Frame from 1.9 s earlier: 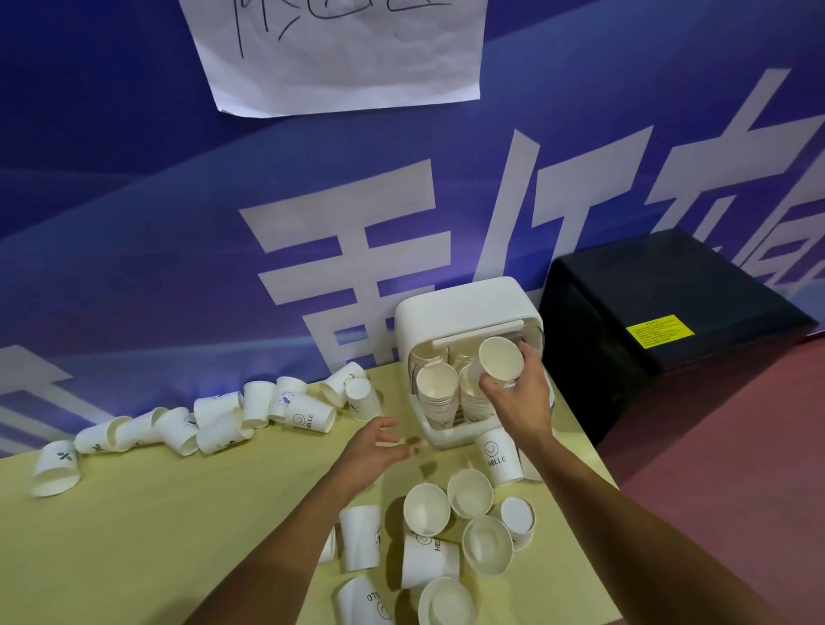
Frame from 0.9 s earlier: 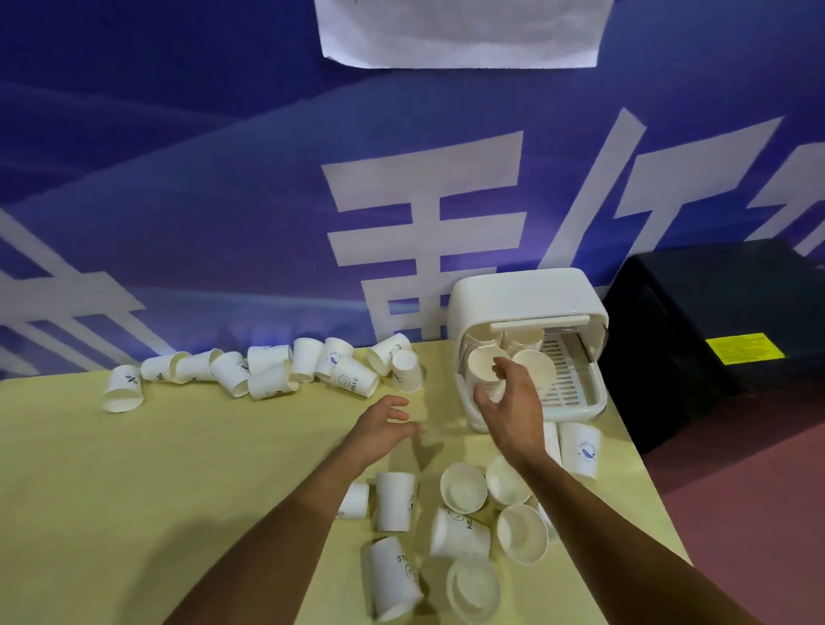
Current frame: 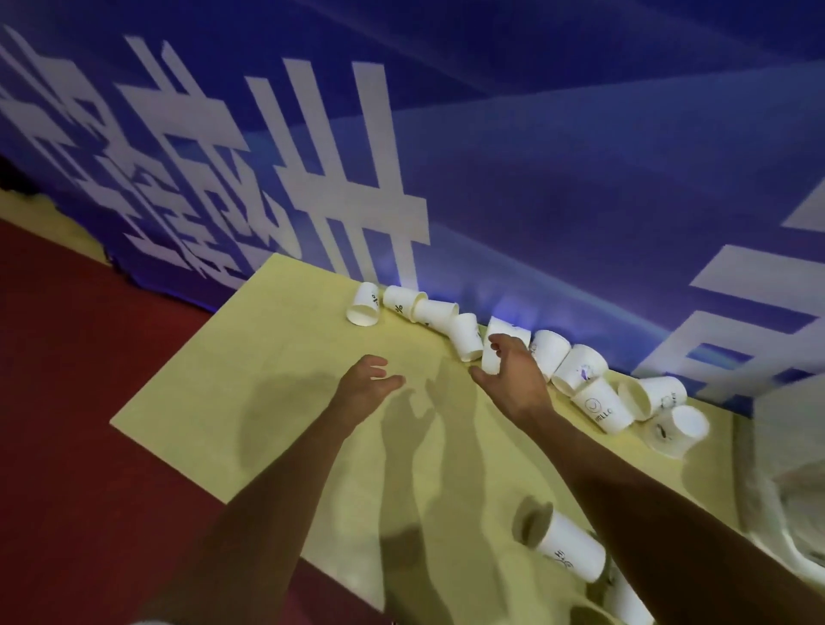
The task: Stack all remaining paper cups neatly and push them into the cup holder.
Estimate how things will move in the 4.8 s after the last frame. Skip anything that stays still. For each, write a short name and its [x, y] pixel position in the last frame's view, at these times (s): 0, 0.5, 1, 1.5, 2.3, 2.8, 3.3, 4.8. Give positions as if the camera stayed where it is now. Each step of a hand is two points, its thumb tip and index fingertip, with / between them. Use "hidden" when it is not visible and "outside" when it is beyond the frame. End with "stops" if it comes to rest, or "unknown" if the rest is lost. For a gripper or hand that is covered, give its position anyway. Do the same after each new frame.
paper cup with percent sign: [365, 304] [365, 304] [364, 300] [350, 313] [507, 381] [744, 511] [821, 569] outside
paper cup with percent sign: [404, 303] [404, 303] [393, 297] [391, 302] [606, 388] outside outside outside
left hand: [406, 382]/[390, 369] [371, 317]/[348, 306] [373, 301]/[348, 290] [360, 319]/[331, 318] [509, 389]/[480, 361] [762, 524]/[736, 464] outside/[815, 510] outside
right hand: [472, 368]/[492, 339] [401, 324]/[416, 302] [399, 315]/[400, 291] [400, 323]/[401, 292] [606, 403]/[640, 377] outside outside outside

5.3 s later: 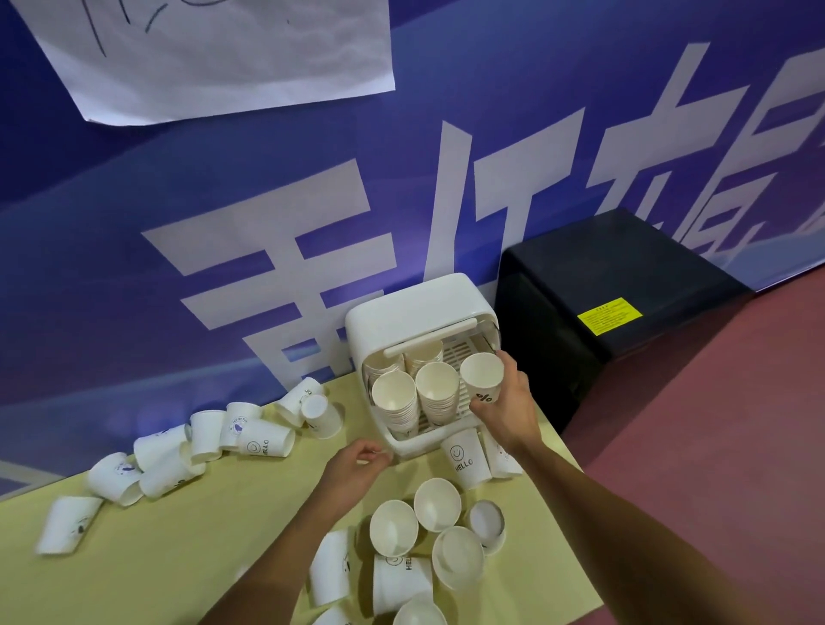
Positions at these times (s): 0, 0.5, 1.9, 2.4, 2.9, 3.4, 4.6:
paper cup with blue logo: [68, 524] [68, 524] [68, 524] [62, 520] [80, 530] [115, 558] [365, 447]
white printed paper cup: [171, 472] [171, 472] [171, 472] [171, 472] [179, 485] [185, 509] [432, 411]
left hand: [390, 455]/[388, 453] [387, 460]/[385, 455] [90, 574]/[82, 575] [62, 540]/[22, 543] [78, 549]/[53, 546] [110, 581]/[85, 572] [372, 471]/[349, 443]
right hand: [471, 404]/[497, 352] [463, 394]/[487, 352] [164, 515]/[168, 472] [152, 506]/[148, 460] [186, 490]/[169, 472] [199, 520]/[178, 491] [427, 420]/[453, 385]

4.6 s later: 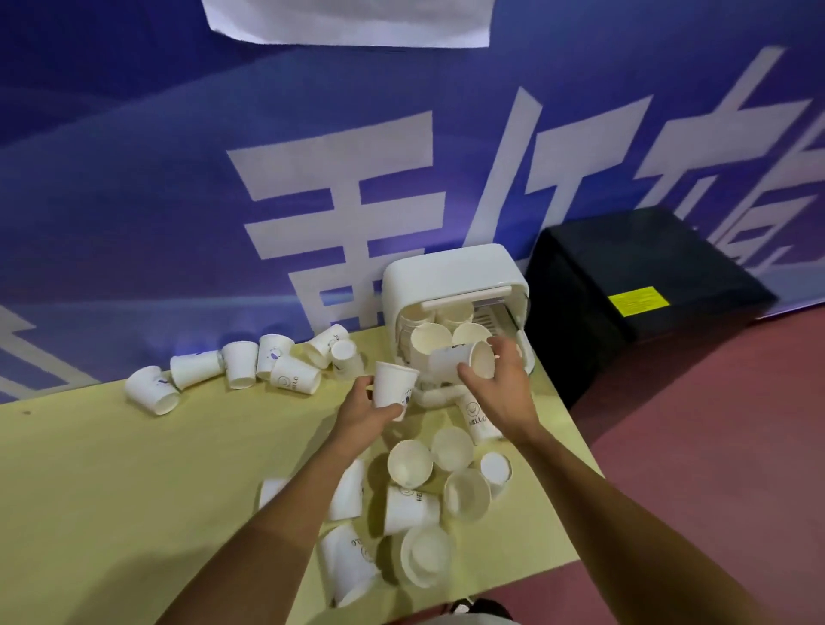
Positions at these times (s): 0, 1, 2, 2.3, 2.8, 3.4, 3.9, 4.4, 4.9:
paper cup with blue logo: [393, 388] [426, 405] [519, 353] [512, 331] [506, 347] stops
white printed paper cup: [462, 362] [502, 348] hidden hidden hidden hidden hidden hidden hidden
left hand: [401, 407]/[380, 381] [435, 429]/[414, 397] [457, 416]/[438, 390] [432, 415]/[417, 395] [424, 420]/[408, 401] [397, 414]/[376, 400] [261, 433]/[245, 426] [164, 414]/[139, 418] [162, 385]/[122, 380]
right hand: [461, 366]/[487, 340] [499, 365]/[509, 332] [505, 357]/[526, 334] [498, 338]/[526, 311] [496, 352]/[520, 328] [457, 405]/[461, 384] [308, 413]/[316, 388] [211, 402]/[220, 374] [197, 383]/[188, 356]

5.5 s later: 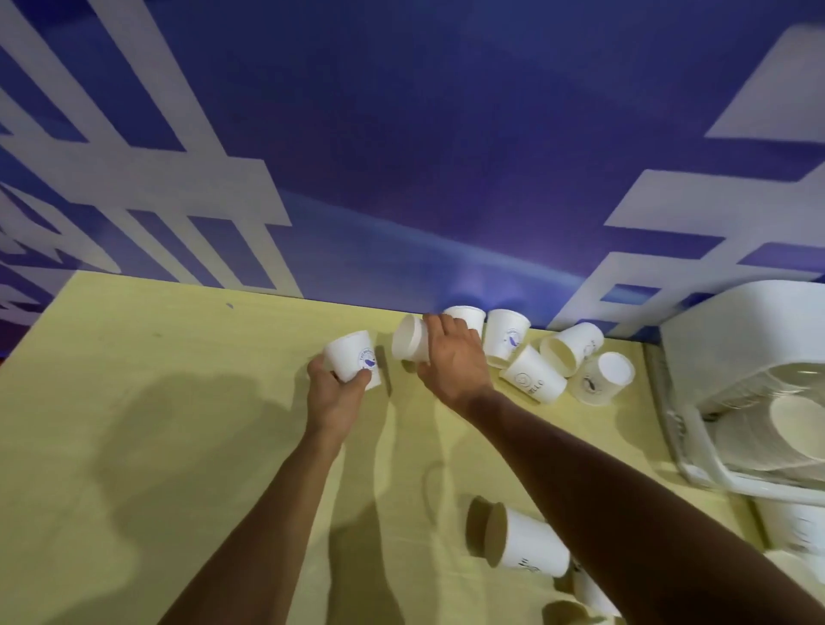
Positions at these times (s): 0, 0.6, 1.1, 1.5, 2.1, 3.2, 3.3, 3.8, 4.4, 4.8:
paper cup with blue logo: [353, 360] [568, 403] [794, 497] outside outside outside outside outside stops
paper cup with blue logo: [414, 339] [684, 403] outside outside outside hidden hidden hidden hidden hidden
paper cup with Hi doodle: [526, 541] [526, 541] [526, 541] [526, 541] [526, 541] [526, 541] [526, 541] [526, 541] [545, 536] [519, 541]
white printed paper cup: [593, 590] [593, 590] [593, 590] [593, 590] [593, 590] hidden hidden hidden [630, 582] [616, 577]
left hand: [364, 372]/[325, 356] [601, 435]/[565, 400] outside/[796, 484] outside outside outside/[814, 503] outside/[807, 502] outside/[796, 501] [581, 569]/[566, 515] [533, 581]/[529, 523]
right hand: [419, 362]/[425, 321] [659, 434]/[696, 389] outside outside outside outside outside outside [665, 593]/[654, 539] [628, 584]/[629, 552]

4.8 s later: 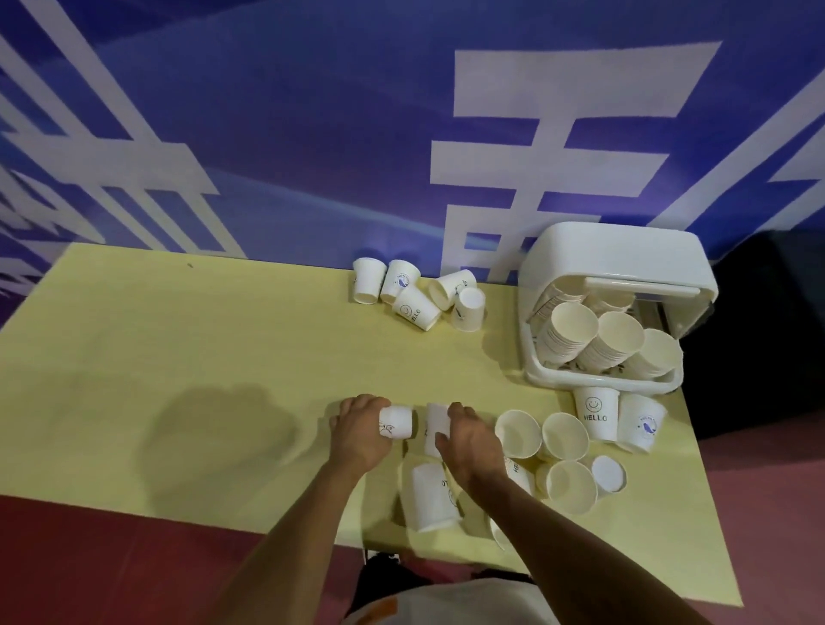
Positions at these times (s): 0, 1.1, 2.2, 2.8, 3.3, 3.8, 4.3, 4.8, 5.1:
paper cup with Hi doodle: [391, 421] [448, 366] [527, 374] [570, 372] [638, 383] [719, 341] [688, 350] stops
white printed paper cup: [440, 429] [520, 348] [683, 347] [699, 354] [699, 354] hidden hidden hidden hidden
left hand: [385, 436]/[390, 402] [461, 368]/[435, 357] [538, 375]/[512, 346] [572, 355]/[552, 358] [594, 369]/[580, 373] [561, 376]/[554, 376] [532, 404]/[533, 390] [536, 470]/[522, 402] [534, 459]/[519, 399]
right hand: [441, 429]/[451, 414] [497, 368]/[541, 330] [654, 360]/[702, 329] [595, 403]/[620, 369] [632, 394]/[657, 370] [687, 344]/[735, 323] [666, 360]/[711, 337] [543, 447]/[567, 407] [545, 437]/[570, 401]

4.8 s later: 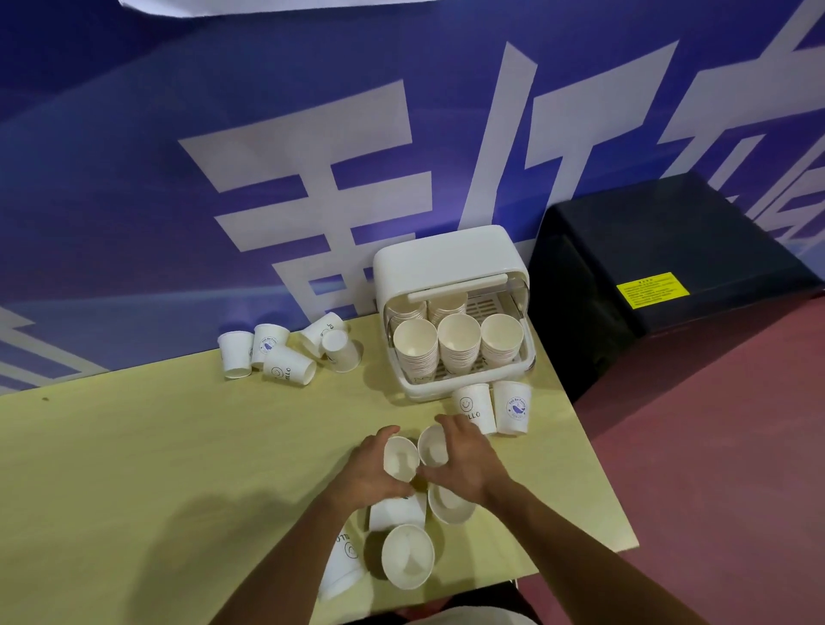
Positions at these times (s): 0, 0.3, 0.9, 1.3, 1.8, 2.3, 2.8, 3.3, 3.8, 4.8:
white paper cup: [400, 459] [399, 454] [398, 422] [392, 418] [413, 397] [468, 372] [512, 316] [500, 330] stops
white paper cup: [436, 446] [435, 437] [520, 318] [503, 325] [504, 332] [504, 332] hidden hidden hidden hidden
left hand: [416, 493]/[398, 427] [414, 481]/[394, 425] [411, 435]/[392, 396] [407, 430]/[380, 400] [428, 402]/[403, 376] [456, 401]/[427, 369] [431, 413]/[411, 391] [421, 418]/[401, 397] [365, 406]/[346, 394] [238, 381]/[224, 377]
right hand: [418, 467]/[437, 417] [419, 455]/[438, 411] [500, 329]/[533, 290] [487, 340]/[514, 306] [441, 406]/[452, 369] [456, 395]/[476, 355] [496, 336]/[528, 299] [491, 338]/[519, 305] [370, 363]/[377, 330] [274, 385]/[284, 350]

